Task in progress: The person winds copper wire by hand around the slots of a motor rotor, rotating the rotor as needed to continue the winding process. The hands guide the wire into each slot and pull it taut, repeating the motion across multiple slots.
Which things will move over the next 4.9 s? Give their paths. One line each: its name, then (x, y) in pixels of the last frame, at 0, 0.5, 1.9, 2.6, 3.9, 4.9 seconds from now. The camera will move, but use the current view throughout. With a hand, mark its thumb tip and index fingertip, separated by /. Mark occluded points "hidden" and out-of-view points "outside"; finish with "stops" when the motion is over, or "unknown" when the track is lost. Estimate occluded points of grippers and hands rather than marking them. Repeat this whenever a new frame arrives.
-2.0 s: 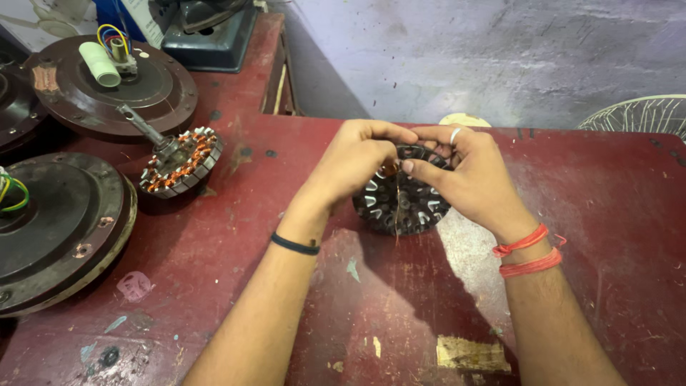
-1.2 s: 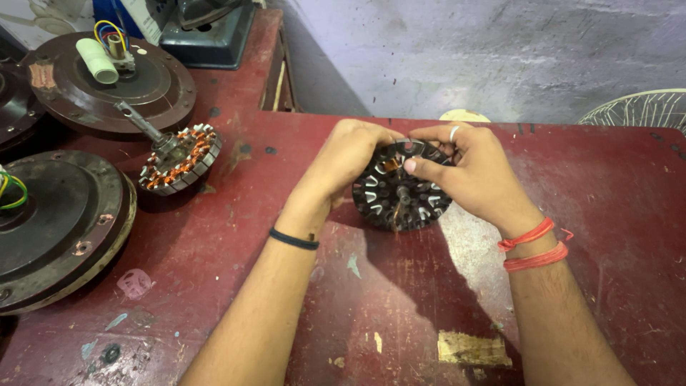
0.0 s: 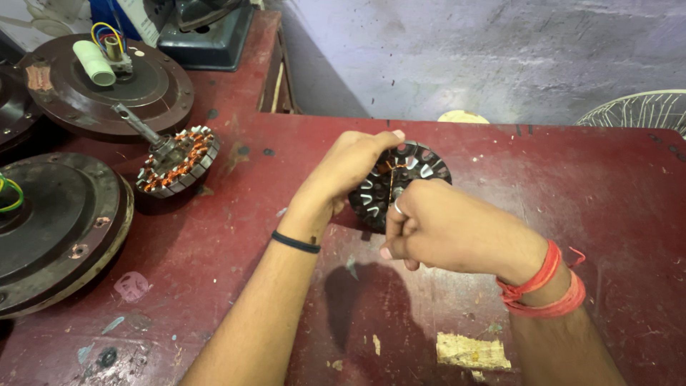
thin copper wire: (389, 195) (390, 203) (382, 237) (408, 219) (419, 220) (398, 221)
left hand: (395, 136)/(399, 163) (405, 170)/(405, 148) (395, 154)/(409, 156) (407, 165)/(407, 152) (425, 153)/(419, 155) (404, 119)/(407, 143)
right hand: (386, 251)/(397, 257) (407, 253)/(395, 257) (408, 202)/(390, 181) (418, 211)/(409, 212) (427, 142)/(418, 126) (429, 164)/(424, 173)

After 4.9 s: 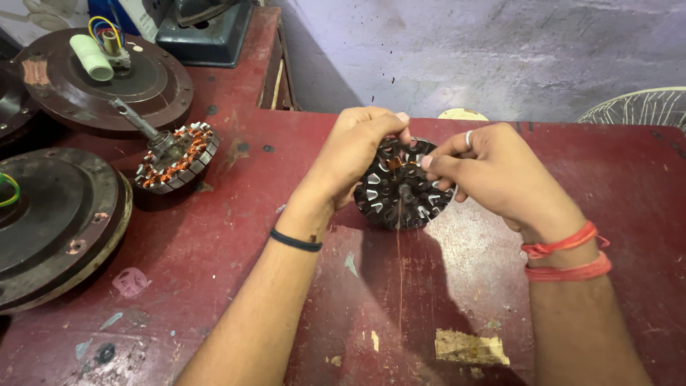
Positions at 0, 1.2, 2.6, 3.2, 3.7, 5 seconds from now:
thin copper wire: (399, 220) (394, 218) (393, 221) (387, 218) (377, 213) (390, 215)
left hand: (405, 115)/(408, 141) (394, 120)/(401, 146) (407, 173)/(400, 138) (403, 165)/(398, 138) (396, 164)/(400, 138) (396, 157)/(401, 144)
right hand: (430, 162)/(425, 171) (413, 162)/(421, 186) (387, 252)/(410, 261) (387, 282)/(405, 290) (351, 345)/(366, 332) (415, 161)/(409, 152)

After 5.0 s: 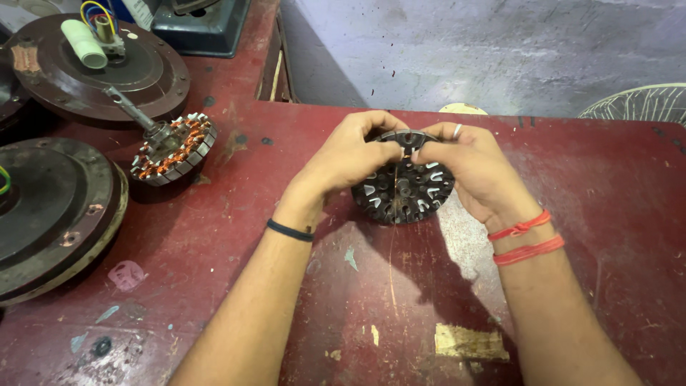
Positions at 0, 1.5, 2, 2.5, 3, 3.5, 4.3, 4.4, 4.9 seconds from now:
thin copper wire: (393, 209) (391, 201) (389, 195) (396, 195) (395, 195) hidden hidden hidden hidden
left hand: (401, 151)/(406, 137) (352, 121)/(387, 123) (386, 143)/(392, 142) (399, 146)/(394, 145) (393, 146)/(395, 143) (377, 155)/(382, 161) (383, 155)/(379, 146) (380, 154)/(380, 142) (392, 169)/(402, 138)
right hand: (420, 154)/(414, 146) (490, 124)/(442, 130) (424, 152)/(424, 138) (423, 161)/(412, 145) (424, 162)/(416, 143) (417, 170)/(418, 157) (403, 178)/(399, 161) (412, 187)/(397, 166) (406, 185)/(408, 174)

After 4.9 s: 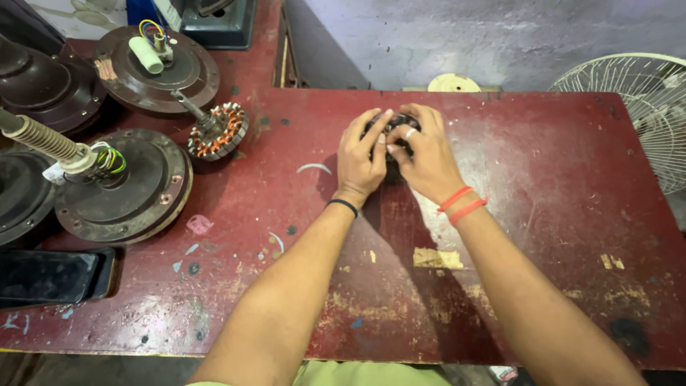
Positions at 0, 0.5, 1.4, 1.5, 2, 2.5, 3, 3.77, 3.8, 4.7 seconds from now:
thin copper wire: hidden (402, 193) (394, 195) (394, 194) (383, 198) (388, 190) (390, 190) (378, 195) (378, 195) (384, 190)
left hand: (382, 137)/(389, 113) (394, 136)/(385, 112) (388, 144)/(395, 118) (387, 149)/(398, 127) (388, 141)/(394, 125) (387, 145)/(398, 127) (384, 140)/(387, 116) (379, 131)/(376, 123) (379, 130)/(377, 123) (385, 140)/(387, 131)
right hand: (393, 149)/(394, 140) (411, 137)/(415, 129) (405, 106)/(402, 100) (408, 105)/(401, 99) (414, 106)/(403, 107) (405, 121)/(400, 105) (401, 123)/(400, 108) (394, 133)/(387, 110) stops

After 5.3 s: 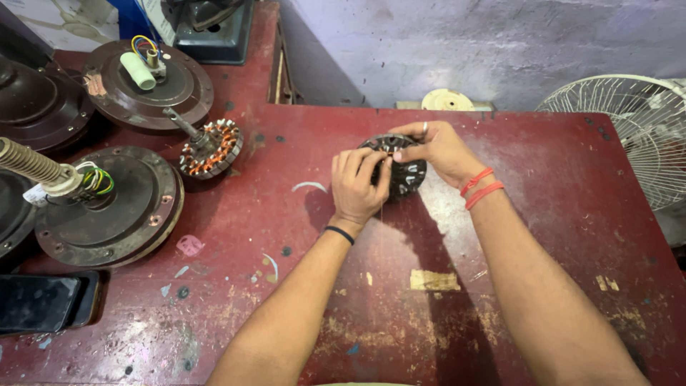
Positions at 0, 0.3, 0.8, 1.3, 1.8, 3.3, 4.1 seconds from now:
thin copper wire: (383, 212) (381, 211) (385, 170) (380, 180) (384, 180) (382, 192) (384, 190)
left hand: (388, 160)/(383, 155) (385, 159)/(381, 156) (376, 183)/(380, 179) (371, 196)/(374, 199) (376, 209)/(384, 203) (353, 343)/(355, 339) (344, 339)/(348, 331)
right hand: (400, 158)/(390, 136) (397, 160)/(387, 139) (393, 169)/(388, 155) (388, 162)/(389, 145) (396, 153)/(396, 143) (415, 162)/(406, 156) (414, 161)/(407, 155)

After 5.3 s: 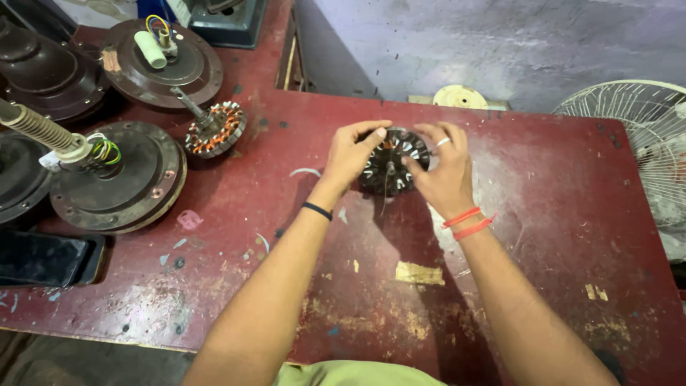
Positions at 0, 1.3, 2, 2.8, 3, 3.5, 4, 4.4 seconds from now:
thin copper wire: (385, 193) (393, 197) (379, 156) (387, 148) (386, 148) (384, 153) (383, 161) (380, 173)
left hand: (383, 131)/(388, 123) (387, 150)/(379, 130) (381, 168)/(388, 184) (382, 144)/(391, 162) (387, 149)/(391, 170) (383, 156)/(387, 178) (379, 166)/(381, 190) (379, 186)/(378, 210)
right hand: (410, 160)/(419, 132) (405, 129)/(404, 125) (400, 127)/(399, 124) (397, 143)/(395, 125) (398, 147)/(395, 128) (395, 155)/(391, 143) (395, 155)/(392, 134) (394, 157)/(391, 134)

